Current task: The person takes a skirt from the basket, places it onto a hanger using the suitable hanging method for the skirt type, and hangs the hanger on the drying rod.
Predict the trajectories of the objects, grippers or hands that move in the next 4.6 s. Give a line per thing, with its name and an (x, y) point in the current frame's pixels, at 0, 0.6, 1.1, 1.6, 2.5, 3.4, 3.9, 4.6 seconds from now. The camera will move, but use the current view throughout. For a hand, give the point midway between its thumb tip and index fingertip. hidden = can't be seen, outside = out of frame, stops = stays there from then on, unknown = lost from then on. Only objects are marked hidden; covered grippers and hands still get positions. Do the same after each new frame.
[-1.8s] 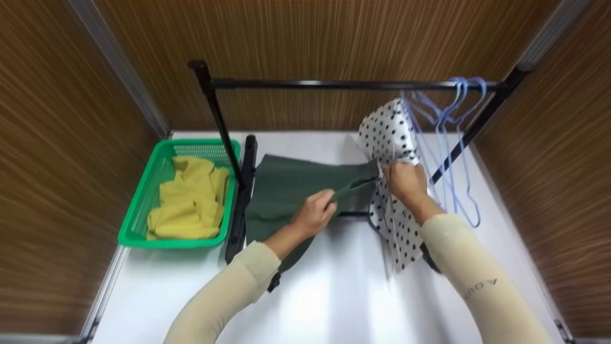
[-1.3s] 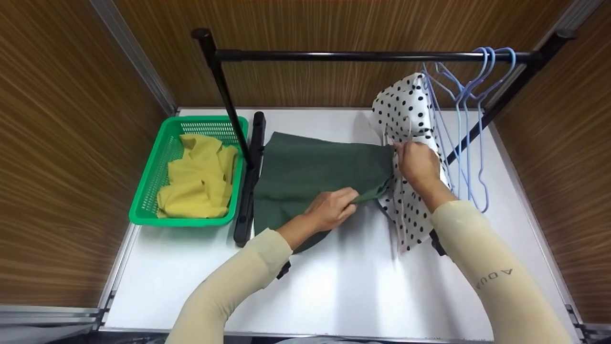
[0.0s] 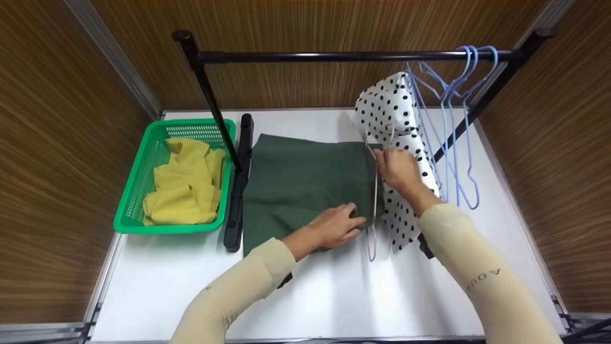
pink hanger: (375, 187) (374, 189) (368, 184) (368, 187) (356, 191) (355, 195) (358, 193) (343, 194)
left hand: (369, 223) (372, 232) (377, 236) (369, 204) (363, 188) (359, 195) (366, 182) (346, 177)
right hand: (385, 156) (382, 161) (378, 156) (376, 156) (384, 177) (381, 186) (376, 177) (371, 168)

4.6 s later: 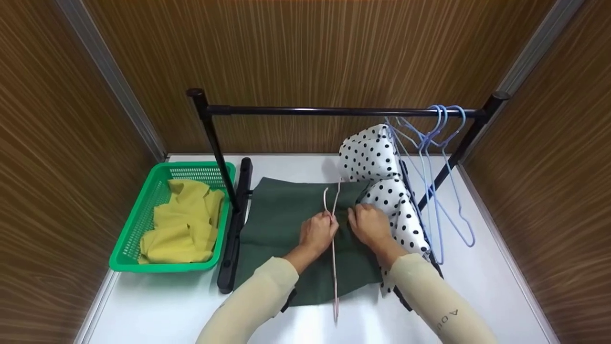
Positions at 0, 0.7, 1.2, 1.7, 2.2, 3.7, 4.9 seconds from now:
dark green skirt: (304, 237) (311, 241) (318, 240) (318, 242) (317, 241) (312, 242) (323, 218)
pink hanger: (333, 234) (320, 234) (314, 232) (309, 230) (310, 222) (318, 217) (351, 194)
left hand: (336, 218) (325, 215) (320, 212) (315, 211) (317, 203) (324, 189) (285, 199)
right hand: (359, 210) (365, 207) (370, 203) (378, 222) (375, 228) (321, 236) (359, 215)

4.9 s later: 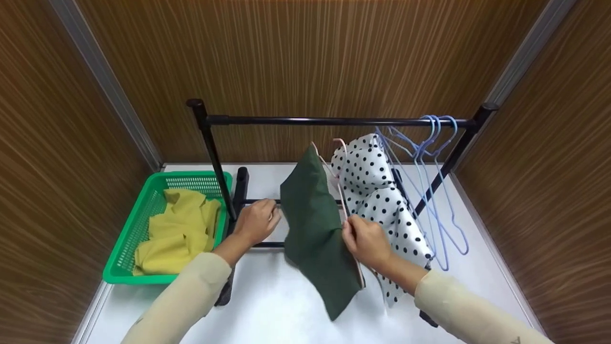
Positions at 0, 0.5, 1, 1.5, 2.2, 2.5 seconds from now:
dark green skirt: (317, 227) (337, 214) (354, 214) (360, 215) (362, 216) (367, 216)
pink hanger: (344, 204) (368, 184) (381, 179) (391, 182) (394, 177) (399, 173)
left hand: (280, 208) (270, 211) (267, 218) (256, 221) (225, 225) (200, 232)
right hand: (352, 224) (373, 206) (386, 199) (395, 198) (403, 195) (412, 193)

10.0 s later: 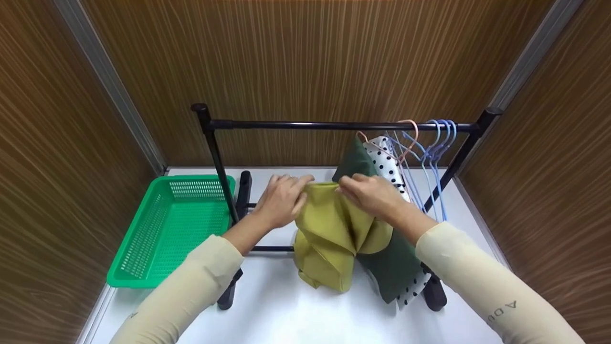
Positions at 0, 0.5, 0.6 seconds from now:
right hand: (345, 187) (344, 202) (346, 204)

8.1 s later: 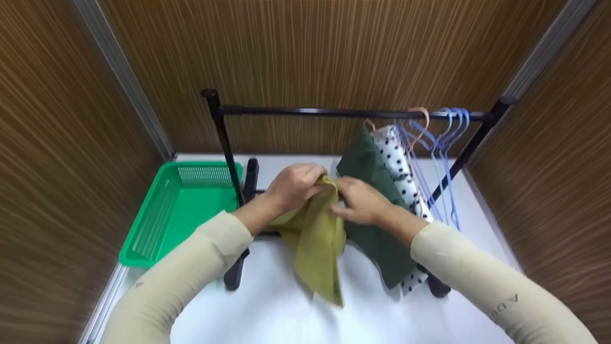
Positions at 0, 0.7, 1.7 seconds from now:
mustard yellow skirt: (315, 234) (329, 237) (326, 227)
right hand: (333, 197) (343, 177) (361, 174)

